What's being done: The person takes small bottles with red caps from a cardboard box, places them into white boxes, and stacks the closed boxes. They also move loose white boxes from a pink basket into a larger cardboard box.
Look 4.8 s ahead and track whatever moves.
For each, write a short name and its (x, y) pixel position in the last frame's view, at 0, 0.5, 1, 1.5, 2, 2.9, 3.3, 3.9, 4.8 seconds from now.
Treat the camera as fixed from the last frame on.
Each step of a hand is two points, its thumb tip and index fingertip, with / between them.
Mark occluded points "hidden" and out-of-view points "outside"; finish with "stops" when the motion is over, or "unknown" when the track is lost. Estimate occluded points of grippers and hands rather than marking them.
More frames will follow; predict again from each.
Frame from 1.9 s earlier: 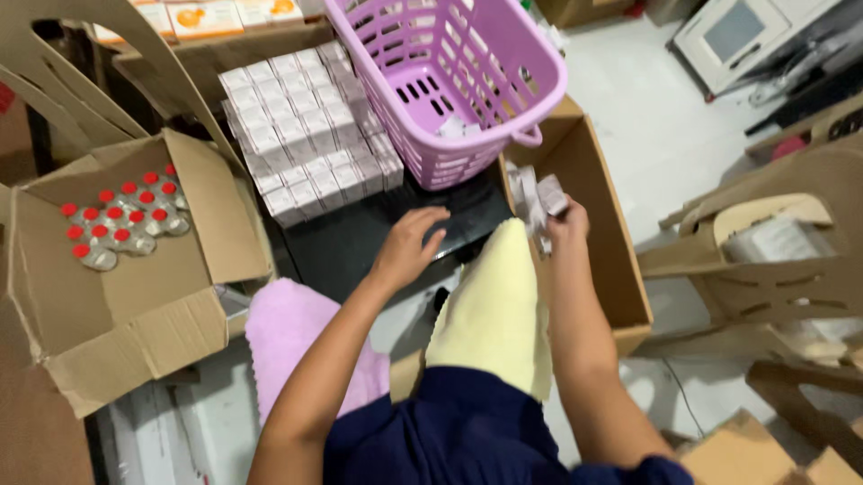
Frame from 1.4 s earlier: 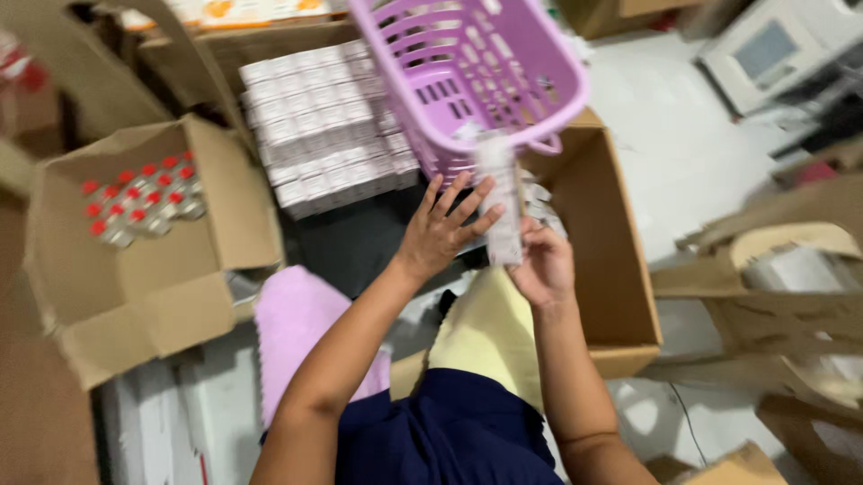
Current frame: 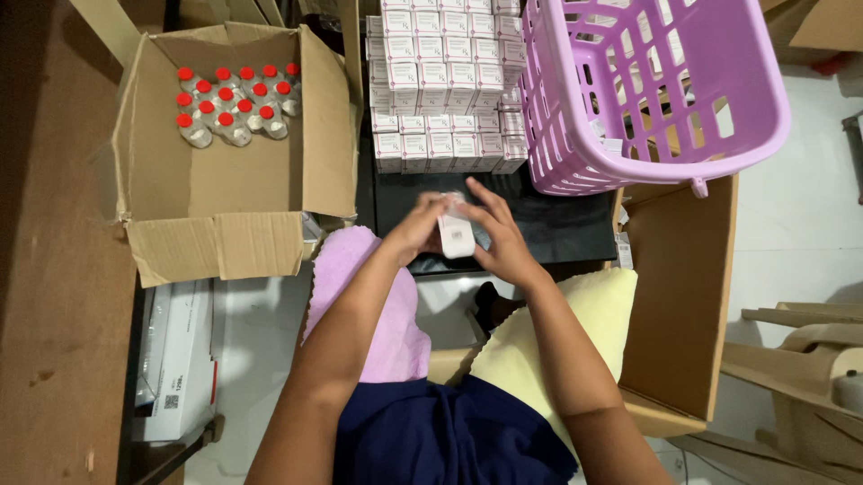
pink plastic basket: (647, 92) (647, 92) (647, 92) (647, 92) (647, 92) (647, 92) (647, 92) (699, 107) (696, 111)
small white box: (456, 229) (471, 215) (464, 231) (457, 226) (457, 228) (469, 232) stops
small red-capped bottle: (272, 123) (272, 123) (272, 123) (272, 123) (272, 123) (275, 92) (433, 191) (429, 200) (429, 200)
left hand: (445, 198)/(445, 199) (473, 221)/(472, 187) (472, 232)/(466, 190) (462, 219)/(450, 182) (438, 191)/(419, 167) (267, 97)/(266, 90) (426, 177)/(427, 179) (610, 228)/(627, 202) (576, 229)/(580, 222)
right hand: (469, 242)/(460, 206) (473, 222)/(481, 195) (495, 212)/(494, 206) (469, 227)/(473, 202) (466, 223)/(470, 197) (463, 197)/(458, 176) (608, 138)/(612, 125) (620, 223)/(625, 219) (617, 116)/(623, 119)

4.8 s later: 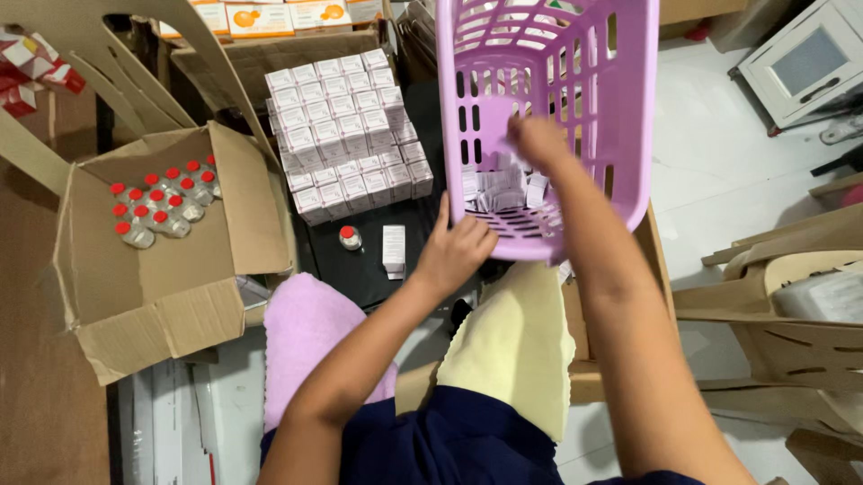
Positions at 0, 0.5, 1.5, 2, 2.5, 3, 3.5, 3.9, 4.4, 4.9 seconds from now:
pink plastic basket: (546, 124) (504, 135) (509, 149) stops
small white box: (394, 251) (394, 251) (394, 251) (394, 251) (394, 251) (394, 251) (394, 276) (390, 269) (388, 262) (392, 261)
small red-capped bottle: (351, 238) (351, 238) (382, 269) (386, 274) (380, 266) (395, 252) (420, 250) (432, 240) (427, 244) (424, 249)
folded paper leaflet: hidden (494, 203) (399, 254) (391, 277) (388, 277) (393, 261) (411, 260) (420, 247) (416, 251) (411, 255)
left hand: (486, 242)/(488, 235) (454, 211)/(463, 169) (379, 268)/(373, 254) (388, 268)/(376, 255) (385, 256)/(366, 250) (374, 262)/(368, 246) (393, 288)/(387, 259) (397, 283)/(385, 259) (394, 279)/(386, 246) (396, 286)/(398, 249)
right hand: (506, 139)/(512, 141) (498, 187)/(495, 180) (408, 254)/(409, 246) (396, 264)/(389, 260) (375, 284)/(384, 244) (391, 269)/(398, 235) (416, 265)/(412, 241) (425, 252)/(429, 228) (416, 262)/(424, 231) (413, 266)/(423, 236)

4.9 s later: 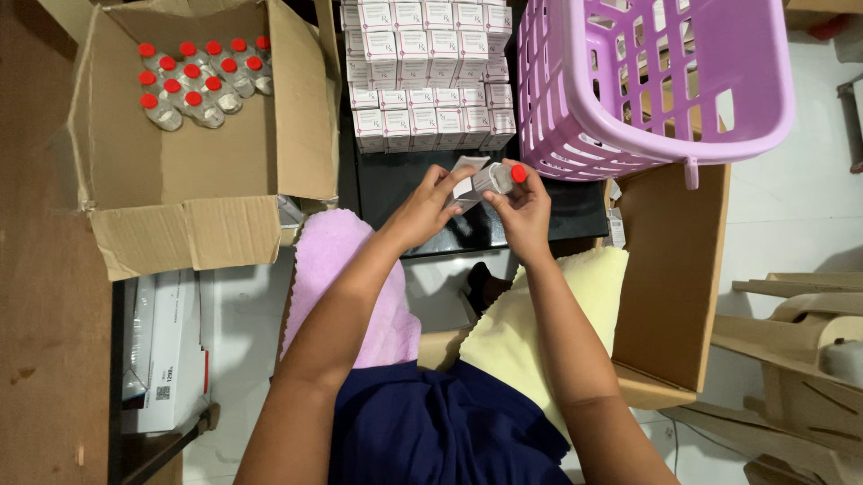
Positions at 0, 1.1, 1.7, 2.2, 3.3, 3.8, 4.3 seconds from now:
small white box: (465, 183) (471, 187) (465, 196) (456, 199) (463, 197) stops
small red-capped bottle: (500, 178) (486, 185) (473, 195) (460, 201) stops
left hand: (459, 211)/(473, 171) (455, 200)/(458, 168) (465, 218)/(448, 184) (454, 203)/(440, 188) (455, 221)/(456, 184) (457, 220)/(454, 182) (452, 198)/(458, 176)
right hand: (485, 194)/(504, 163) (467, 200)/(491, 175) (469, 205)/(477, 186) (461, 211)/(466, 195) (470, 211)/(460, 194) (485, 196)/(482, 182) (476, 193)/(480, 180)

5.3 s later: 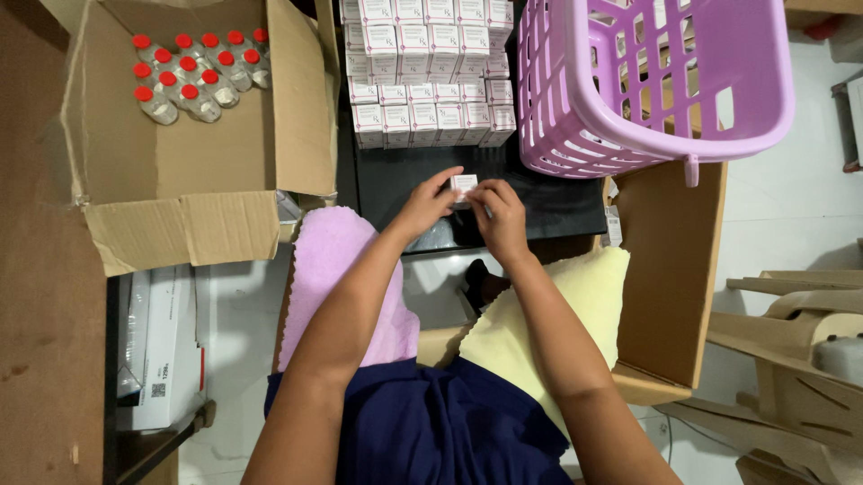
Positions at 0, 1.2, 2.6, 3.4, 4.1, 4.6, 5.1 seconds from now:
small white box: (464, 190) (505, 137) hidden hidden hidden hidden hidden
small white box: hidden hidden hidden (612, 254) outside (458, 149) (427, 168)
left hand: (457, 191)/(461, 170) (459, 145)/(448, 115) (618, 223)/(629, 202) (662, 227)/(677, 208) (692, 229)/(703, 210) (428, 152)/(455, 117) (425, 138)/(433, 140)
right hand: (470, 199)/(472, 193) (505, 158)/(523, 134) (655, 211)/(655, 201) (574, 264)/(588, 256) (783, 237)/(840, 265) (463, 172)/(475, 157) (461, 190)/(456, 162)

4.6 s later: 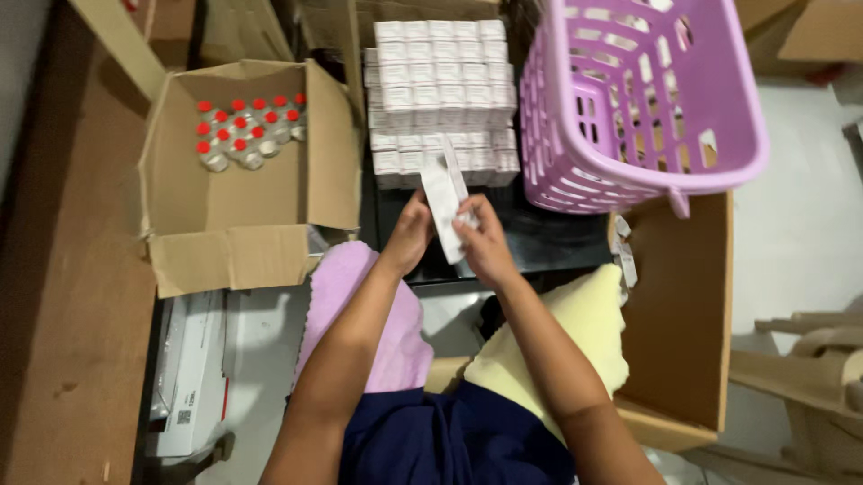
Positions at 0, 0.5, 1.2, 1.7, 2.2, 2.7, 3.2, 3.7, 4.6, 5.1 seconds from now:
pink plastic basket: (636, 102) (636, 102) (636, 102) (636, 102) (636, 102) (636, 102) (636, 102) (633, 118) (610, 111) (578, 101)
small white box: (445, 202) (426, 225) (462, 221) (461, 210) (468, 219) (454, 236) (456, 213) stops
folded paper leaflet: hidden hidden hidden hidden hidden hidden hidden hidden (630, 117) (496, 214)
left hand: (420, 206)/(443, 179) (420, 199)/(428, 201) (426, 212)/(419, 204) (457, 232)/(442, 187) (453, 246)/(466, 211) (452, 252)/(450, 188) (462, 234)/(452, 177) (593, 235)/(594, 209) (586, 223)/(587, 198) (352, 146)/(350, 114)
right hand: (451, 221)/(461, 209) (452, 239)/(446, 214) (461, 229)/(469, 205) (467, 216)/(479, 196) (490, 199)/(494, 182) (471, 218)/(471, 213) (487, 210)/(497, 184) (618, 197)/(622, 198) (638, 99)/(649, 95) (501, 200)/(507, 182)

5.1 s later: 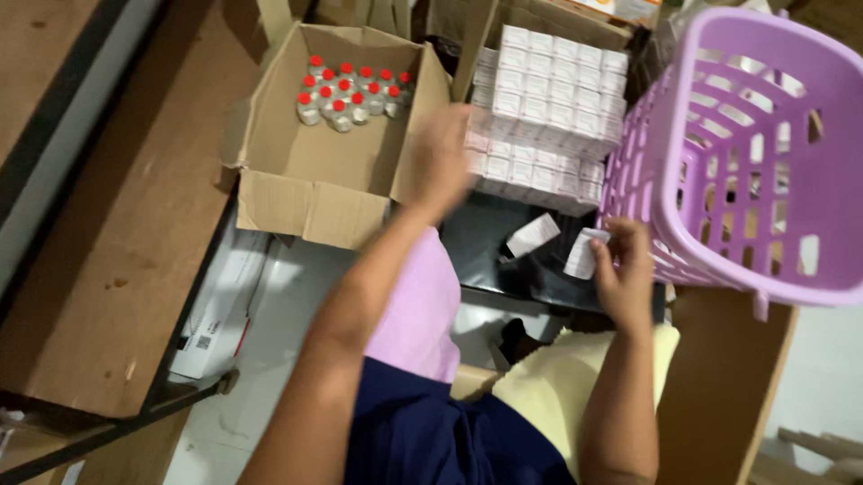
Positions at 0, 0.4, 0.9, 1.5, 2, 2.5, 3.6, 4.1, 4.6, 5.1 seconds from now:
folded paper leaflet: (587, 253) (542, 263) (534, 259) (531, 262) (532, 259) (543, 245) (498, 222) (488, 239) (491, 237) (509, 287)
small red-capped bottle: (340, 116) (346, 107) (404, 153) (491, 223) (490, 221) (489, 219) (495, 235) (493, 230) (500, 234) (520, 278)
left hand: (463, 148)/(472, 118) (343, 120)/(348, 111) (351, 110)/(350, 101) (484, 215)/(482, 214) (504, 234)/(514, 223) (485, 239)/(490, 198) (484, 252)/(484, 213) (487, 244)/(486, 220) (484, 240)/(484, 208) (523, 247)/(551, 233)
right hand: (595, 241)/(608, 225) (550, 260)/(557, 241) (555, 251)/(560, 237) (550, 258)/(553, 244) (528, 267)/(550, 234) (544, 249)/(551, 239) (513, 230)/(513, 226) (489, 251)/(497, 224) (486, 244)/(505, 226) (512, 294)/(518, 274)

